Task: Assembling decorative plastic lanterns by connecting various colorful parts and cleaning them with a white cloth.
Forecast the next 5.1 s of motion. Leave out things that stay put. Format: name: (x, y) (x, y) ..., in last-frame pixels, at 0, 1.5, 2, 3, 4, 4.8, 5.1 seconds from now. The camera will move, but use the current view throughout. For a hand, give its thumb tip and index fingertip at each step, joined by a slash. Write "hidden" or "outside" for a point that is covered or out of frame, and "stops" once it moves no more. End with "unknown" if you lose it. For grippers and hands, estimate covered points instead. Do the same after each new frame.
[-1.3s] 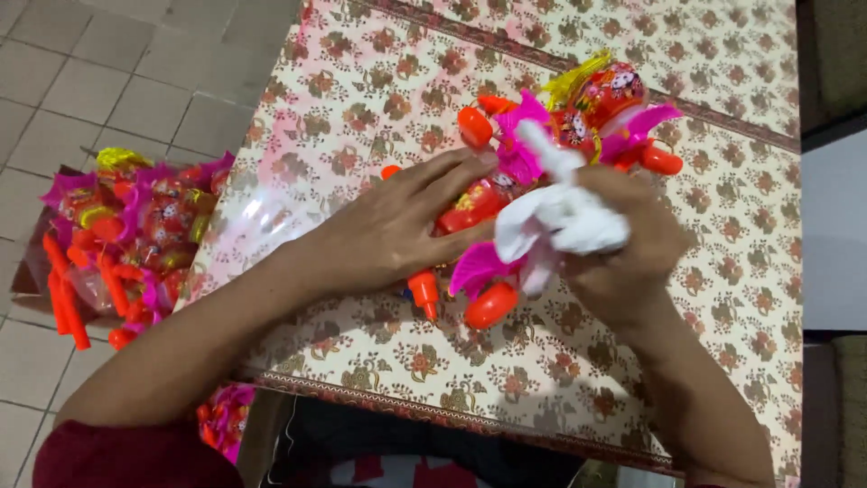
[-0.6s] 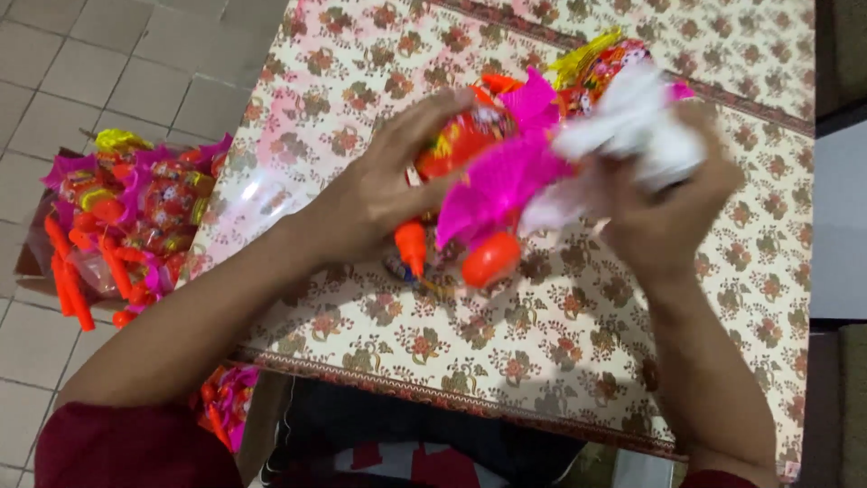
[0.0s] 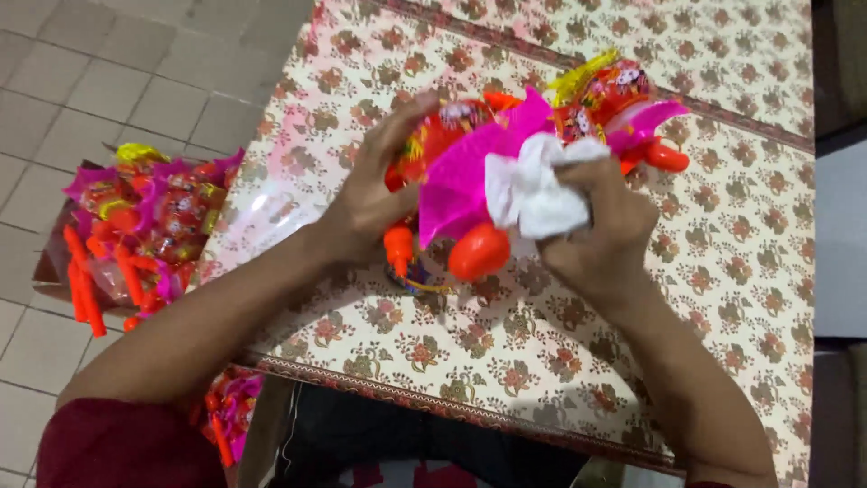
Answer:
red lantern with pink roof: (458, 165) (438, 162) (455, 166) (435, 139) (495, 174) (470, 149) (419, 101)
white cloth: (539, 187) (487, 214) (538, 234) (490, 234) (577, 187) (576, 189) (552, 233)
left hand: (431, 184)/(432, 103) (390, 133)/(436, 129) (396, 138)/(435, 144) (391, 127)/(412, 122) (444, 193)/(466, 161) (430, 191)/(444, 137) (357, 133)/(378, 105)
right hand: (536, 185)/(565, 180) (484, 235)/(486, 186) (556, 208)/(557, 190) (488, 216)/(501, 202) (613, 125)/(573, 123) (572, 155)/(582, 106) (521, 219)/(506, 173)

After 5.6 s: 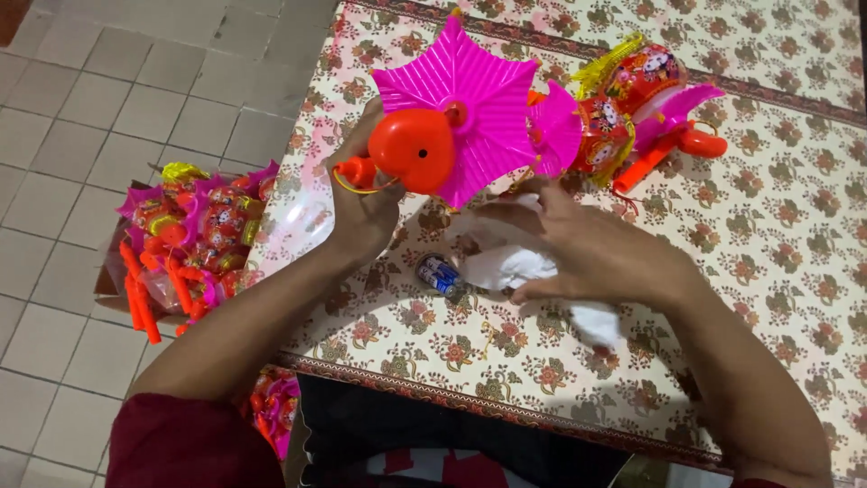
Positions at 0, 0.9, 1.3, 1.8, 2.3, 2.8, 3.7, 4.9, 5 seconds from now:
red lantern with pink roof: (447, 119) (491, 169) (484, 152) (482, 167) (457, 150) (489, 142) (449, 119) (476, 148) (472, 146)
white cloth: (528, 268) (532, 218) (538, 236) (553, 227) (555, 251) (639, 235) stops
left hand: (381, 184)/(419, 133) (470, 227)/(467, 158) (442, 177)/(456, 146) (429, 171)/(460, 150) (399, 127)/(448, 125) (462, 186)/(469, 150) (421, 154)/(433, 108) (467, 230)/(440, 145) (468, 222)/(435, 138)
right hand: (515, 310)/(500, 258) (513, 223)/(532, 206) (546, 237)/(542, 223) (550, 203)/(539, 184) (513, 229)/(532, 169) (536, 209)/(546, 144) (495, 229)/(482, 234) (500, 221)/(491, 238) (498, 222)/(492, 240)

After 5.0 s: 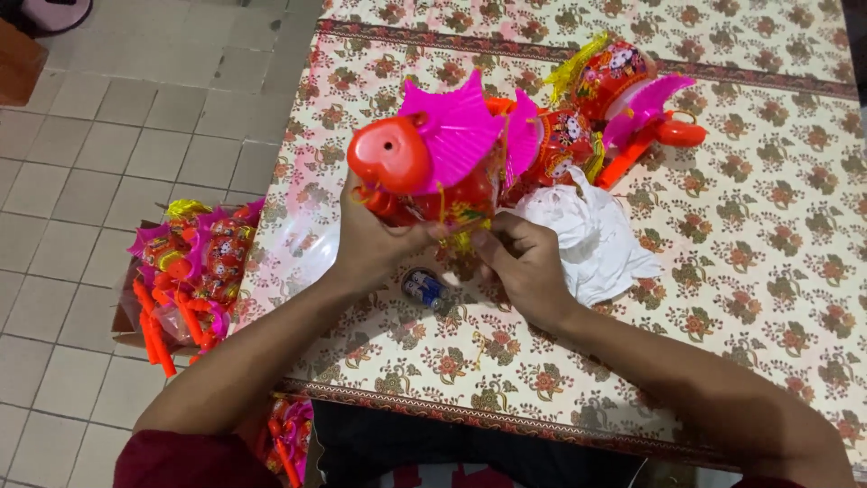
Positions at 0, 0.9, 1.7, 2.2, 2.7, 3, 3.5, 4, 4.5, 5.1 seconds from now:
red lantern with pink roof: (439, 160) (446, 164) (437, 158) (407, 143) (449, 175) (410, 150) (451, 169) (378, 119) (441, 167) (427, 155)
left hand: (440, 236)/(403, 156) (449, 235)/(411, 158) (444, 235)/(406, 164) (421, 195)/(395, 143) (452, 245)/(413, 168) (430, 219)/(383, 160) (462, 241)/(436, 184) (375, 159)/(374, 137) (452, 234)/(425, 158) (436, 217)/(413, 157)
right hand: (473, 232)/(471, 250) (469, 240)/(470, 253) (488, 226)/(478, 228) (461, 265)/(463, 273) (457, 249)/(460, 261) (451, 256)/(461, 283) (478, 228)/(470, 236) (466, 261)/(468, 291) (478, 234)/(474, 253) (492, 230)/(474, 231)

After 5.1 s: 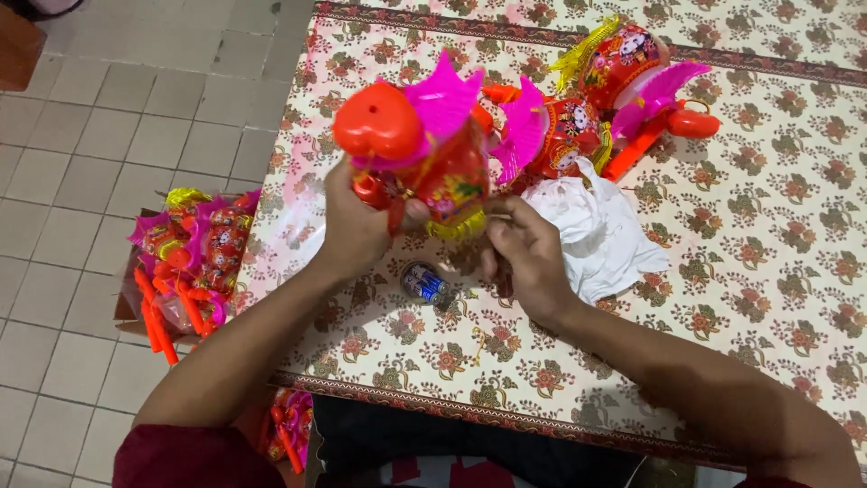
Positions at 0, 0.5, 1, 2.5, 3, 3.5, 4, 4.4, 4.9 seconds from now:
red lantern with pink roof: (427, 146) (435, 151) (427, 145) (418, 150) (431, 160) stops
left hand: (435, 212)/(412, 148) (443, 211)/(423, 152) (446, 211)/(416, 147) (436, 213)/(404, 152) (454, 224)/(418, 161) (451, 228)/(428, 164) (455, 228)/(428, 164) (454, 225)/(423, 160) (453, 220)/(420, 158)
right hand: (494, 225)/(475, 226) (487, 226)/(489, 230) (478, 232)/(473, 227) (482, 228)/(484, 233) (478, 225)/(481, 229) (492, 253)/(492, 240) (493, 242)/(492, 226) (477, 241)/(484, 232) (476, 243)/(491, 233)

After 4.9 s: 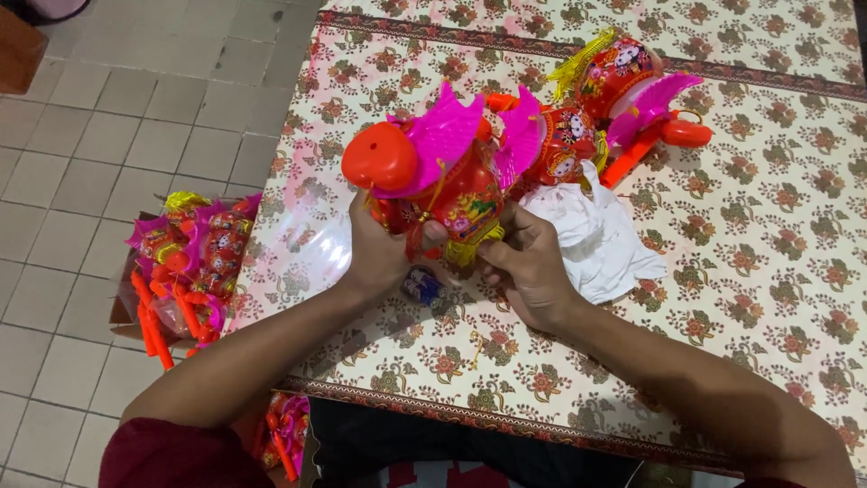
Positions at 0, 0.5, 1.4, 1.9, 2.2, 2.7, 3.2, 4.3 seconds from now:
red lantern with pink roof: (436, 169) (433, 164) (441, 169) (396, 136) (422, 162) (407, 154) (449, 193) (411, 146)
left hand: (452, 223)/(421, 163) (442, 223)/(410, 158) (452, 233)/(431, 178) (390, 160)/(407, 153) (407, 199)/(415, 158) (365, 165)/(415, 157) (425, 248)/(456, 166) (353, 180)/(407, 176)
right hand: (475, 246)/(489, 237) (494, 256)/(473, 250) (459, 244)/(469, 276) (460, 268)/(473, 294) (467, 251)/(491, 215) (465, 251)/(473, 281) (465, 277)/(449, 257) (471, 246)/(462, 276)

